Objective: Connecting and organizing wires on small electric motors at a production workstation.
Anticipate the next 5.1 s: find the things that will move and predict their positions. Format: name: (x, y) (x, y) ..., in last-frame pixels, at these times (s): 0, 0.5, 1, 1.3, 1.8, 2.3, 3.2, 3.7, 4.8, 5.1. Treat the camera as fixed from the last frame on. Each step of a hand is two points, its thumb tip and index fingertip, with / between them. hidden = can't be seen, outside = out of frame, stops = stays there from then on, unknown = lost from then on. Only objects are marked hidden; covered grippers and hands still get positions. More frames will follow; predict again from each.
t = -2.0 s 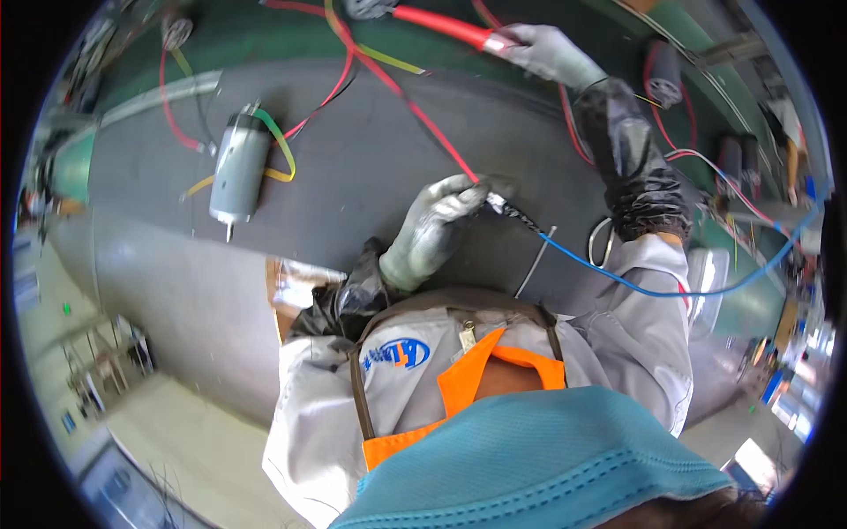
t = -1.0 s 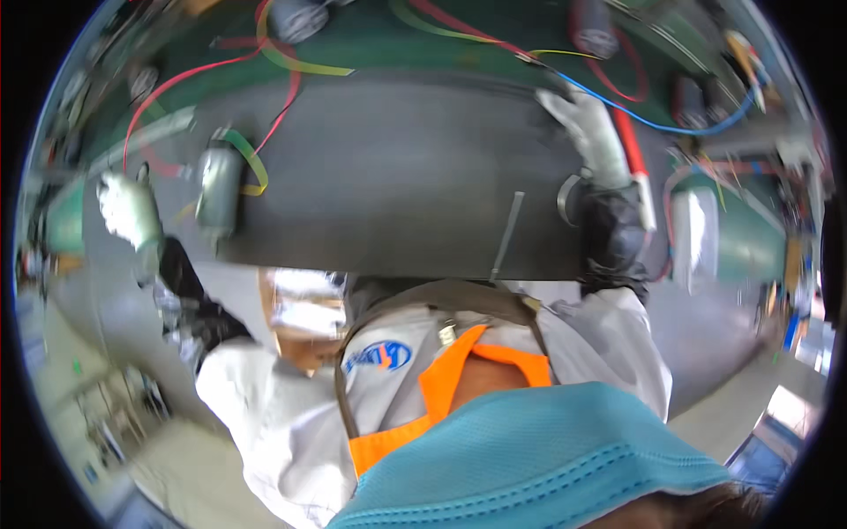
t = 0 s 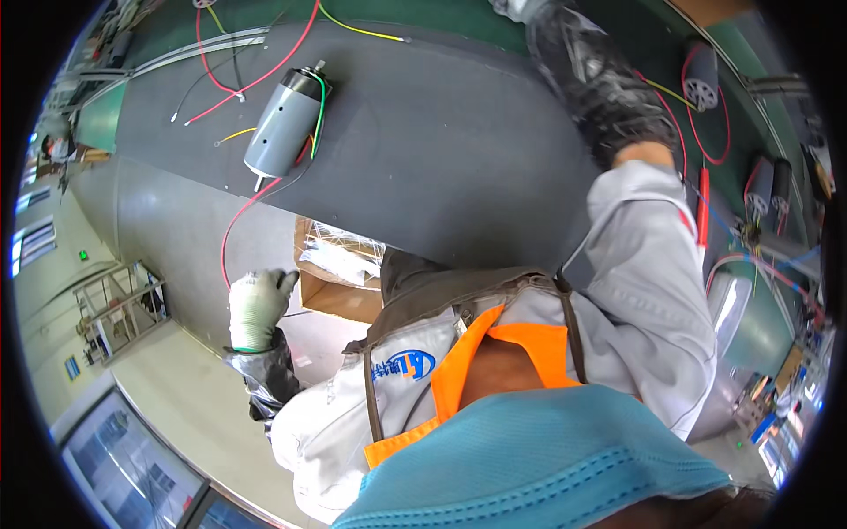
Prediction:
grey motor with wires: (435, 33) (501, 219) (483, 195) (476, 186) (498, 219) (551, 286) (534, 241) (529, 243) (512, 248) (508, 252)
white cable tie: (581, 264) (581, 264) (581, 264) (581, 264) (559, 272) (539, 280) (557, 181) (562, 192) hidden hidden
left hand: (299, 271)/(287, 281) (488, 145)/(491, 95) (423, 112)/(444, 140) (446, 109)/(412, 139) (508, 148)/(477, 131) (548, 208)/(514, 222) (533, 181)/(529, 180) (548, 190)/(549, 183) (525, 213)/(542, 205) (517, 227)/(545, 215)
right hand: outside (504, 239)/(500, 211) (438, 226)/(391, 213) (350, 366)/(325, 355) (598, 231)/(585, 206) (567, 296)/(554, 272) (572, 201)/(573, 171) (566, 193)/(557, 159) (593, 206)/(574, 204) (582, 158)/(562, 159)

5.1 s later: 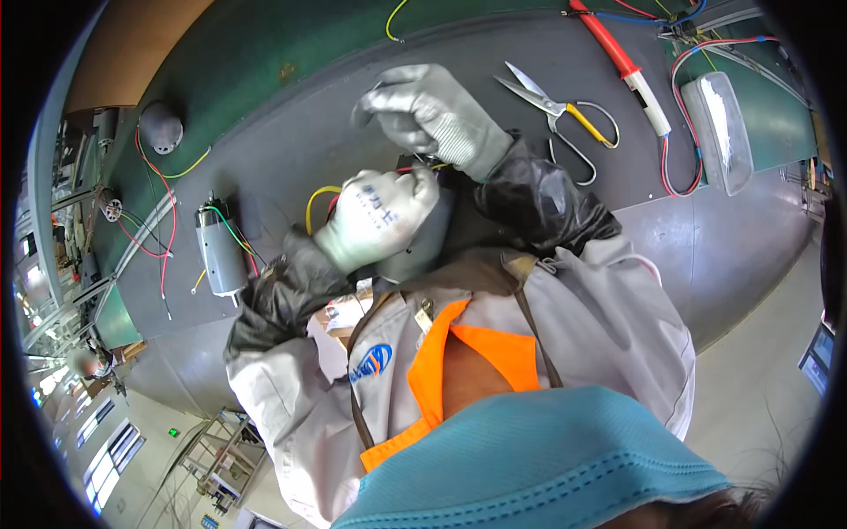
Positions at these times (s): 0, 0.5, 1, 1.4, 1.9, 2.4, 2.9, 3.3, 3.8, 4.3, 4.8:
red and white test probe: (625, 66) (625, 66) (625, 66) (625, 66) (625, 66) (625, 66) (625, 66) (625, 66) (625, 66) (624, 69) (353, 19)
blue test cable with clip: hidden hidden hidden (572, 20) (572, 20) (526, 94) (456, 208) (448, 179) (444, 138) (424, 111) (419, 133)
scissors with yellow handle: (561, 114) (578, 169) (495, 164) (545, 125) (567, 117) stops
grey motor with wires: (421, 231) (414, 224) (408, 223) (408, 223) (296, 53) hidden hidden hidden hidden (209, 59) (209, 59)
white cable tie: hidden (434, 102) (402, 126) hidden hidden hidden hidden hidden hidden hidden hidden
left hand: (415, 204)/(426, 175) (427, 131)/(429, 127) (343, 127)/(388, 89) (299, 293)/(332, 235) (304, 58)/(268, 56) (315, 231)/(333, 220) (372, 185)/(401, 165) (391, 145)/(416, 125) (405, 124)/(431, 106) (384, 135)/(399, 119) (392, 137)/(417, 116)
right hand: (377, 113)/(371, 128) (593, 216)/(597, 175) (493, 198)/(492, 150) (536, 159)/(544, 116) (326, 77)/(322, 76) (648, 31)/(642, 20) (478, 201)/(451, 171) (476, 178)/(461, 127) (471, 134)/(458, 81) (633, 102)/(642, 69) (394, 16)/(384, 5)

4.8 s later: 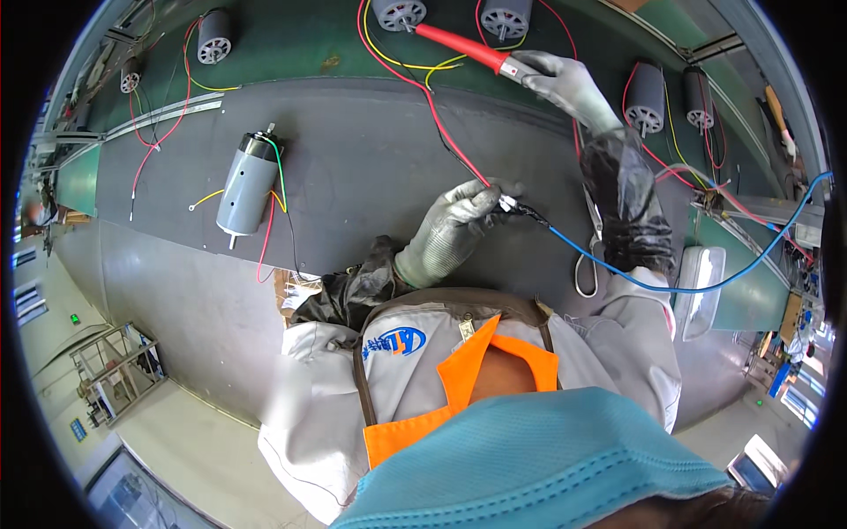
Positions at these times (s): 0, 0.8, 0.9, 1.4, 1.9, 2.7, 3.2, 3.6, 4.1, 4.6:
red and white test probe: (487, 56) (647, 232) stops
blue test cable with clip: (529, 213) (525, 209) (510, 223) (635, 179) stops
grey motor with wires: (506, 16) (506, 16) (506, 16) (506, 16) (485, 36) (457, 229) (442, 228) (434, 213) (444, 226) (452, 227)
left hand: (489, 192)/(511, 184) (484, 172)/(514, 184) (479, 170)/(500, 179) (218, 110)/(187, 99) (404, 45)/(399, 27) (389, 222)/(399, 216) (401, 175)/(402, 176) (411, 165)/(383, 183) (428, 174)/(396, 176) (428, 194)/(412, 177)
right hand: (524, 80)/(519, 63) (597, 252)/(613, 214) (543, 269)/(539, 232) (519, 76)/(527, 58) (477, 57)/(494, 22) (469, 182)/(471, 140) (421, 248)/(398, 219) (326, 353)/(304, 348) (706, 268)/(708, 264) (713, 268)/(715, 265)

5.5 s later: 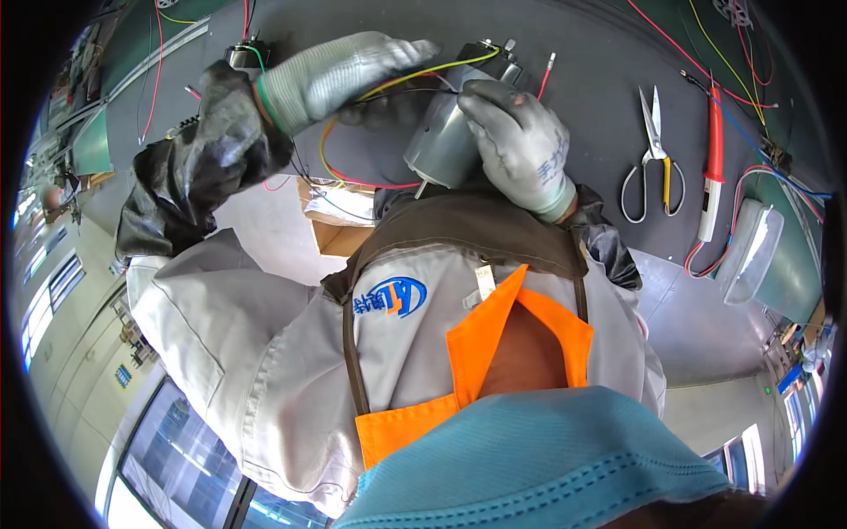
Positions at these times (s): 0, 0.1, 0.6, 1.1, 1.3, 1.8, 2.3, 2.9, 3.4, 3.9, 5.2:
blue test cable with clip: (692, 81) (692, 81) (692, 81) (692, 81) (692, 81) (692, 81) (692, 81) (692, 81) (692, 81) (692, 81) (635, 94)
scissors with yellow handle: (655, 156) (655, 156) (655, 156) (655, 156) (655, 156) (655, 156) (655, 156) (658, 155) (649, 193) (607, 146) (658, 154)
grey motor with wires: (453, 126) (451, 128) (466, 141) (472, 149) (468, 156) (486, 145) (464, 149) (461, 129) outside stops
white cable tie: (446, 83) (444, 82) (504, 53) (529, 64) (524, 62) (551, 68) (534, 103) (553, 33) (538, 49) (449, 74) hidden
left hand: (427, 64)/(431, 81) (425, 66)/(439, 70) (486, 61)/(483, 57) (512, 67)/(515, 60) (509, 76)/(516, 57) (510, 94)/(520, 76) (496, 100)/(504, 89) (524, 85)/(534, 59) (514, 15)/(541, 9) (440, 45)/(454, 34) (365, 153)/(385, 148)
right hand: (481, 119)/(464, 99) (483, 117)/(465, 97) (534, 62)/(527, 27) (531, 67)/(517, 36) (533, 71)/(529, 48) (580, 58)/(582, 51) (576, 75)/(554, 79) (650, 163)/(677, 143) (624, 209)/(645, 176) (591, 172)/(613, 137) (632, 122)/(623, 108)

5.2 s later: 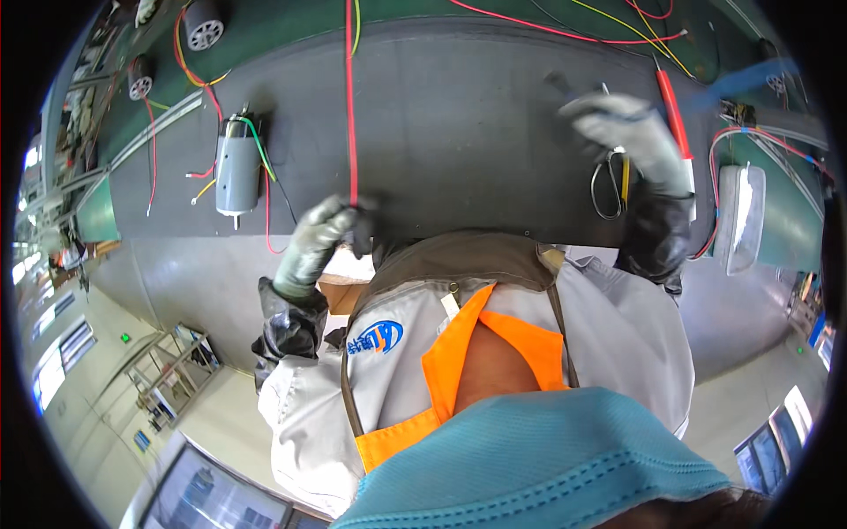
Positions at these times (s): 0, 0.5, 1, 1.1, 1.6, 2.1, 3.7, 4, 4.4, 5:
red and white test probe: (678, 135) (678, 135) (678, 135) (678, 135) (674, 121) outside (663, 118) stops
blue test cable with clip: (582, 101) (498, 133) (501, 125) (499, 124) (464, 105) (463, 145) (636, 42) (659, 67) stops
grey motor with wires: hidden hidden hidden hidden outside outside outside outside outside (443, 131)
left hand: (353, 206)/(371, 200) (423, 96)/(449, 91) (450, 89)/(473, 88) (455, 93)/(475, 90) (398, 99)/(437, 80) (358, 154)/(410, 125) (203, 107)/(186, 108) (256, 86)/(233, 71) (375, 16)/(370, 6) (396, 134)/(407, 135)
right hand: (585, 127)/(575, 117) (515, 156)/(507, 95) (513, 144)/(515, 83) (509, 143)/(514, 82) (641, 156)/(660, 116) (604, 24)/outside (617, 41)/(580, 13) outside/(385, 2) (438, 35)/(430, 52) (492, 135)/(483, 103)

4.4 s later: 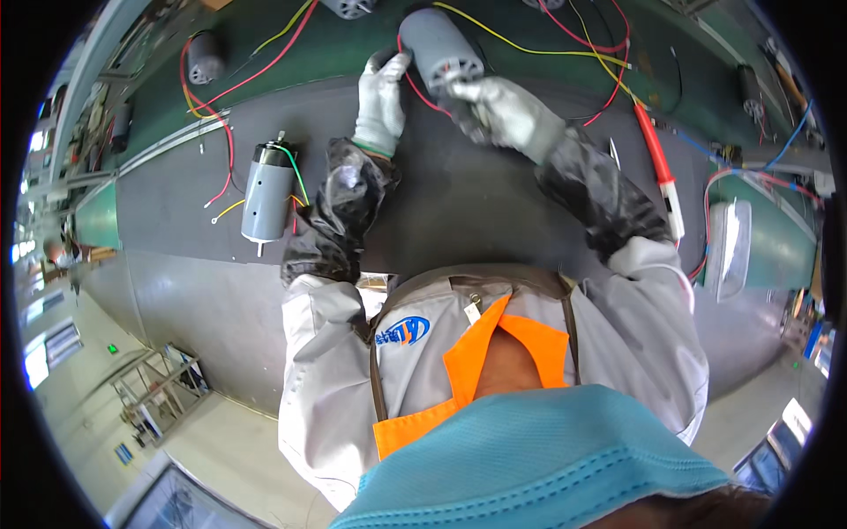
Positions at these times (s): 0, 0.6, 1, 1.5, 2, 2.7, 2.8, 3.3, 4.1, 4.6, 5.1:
grey motor with wires: (441, 50) (465, 184) (453, 185) (444, 184) (451, 196) (476, 211) (471, 211) (476, 216) (498, 218) (504, 216) (493, 226)
white cable tie: hidden hidden hidden hidden hidden (456, 182) (457, 182) (487, 157) (516, 169) (517, 146) (531, 165)
left hand: (404, 65)/(398, 53) (419, 182)/(425, 183) (407, 143)/(415, 141) (435, 127)/(416, 129) (431, 146)/(413, 154) (453, 160)/(435, 186) (450, 159)/(442, 185) (473, 167)/(471, 162) (497, 179)/(498, 156) (504, 187)/(504, 177) (489, 202)/(505, 186)
right hand: (458, 88)/(450, 104) (506, 188)/(500, 159) (392, 292)/(391, 281) (647, 233)/(639, 213) (732, 181)/(734, 179) (475, 218)/(466, 206) (474, 225)/(461, 214) (505, 161)/(494, 136) (534, 169)/(535, 165) (540, 124)/(532, 123) (537, 132)/(529, 141)

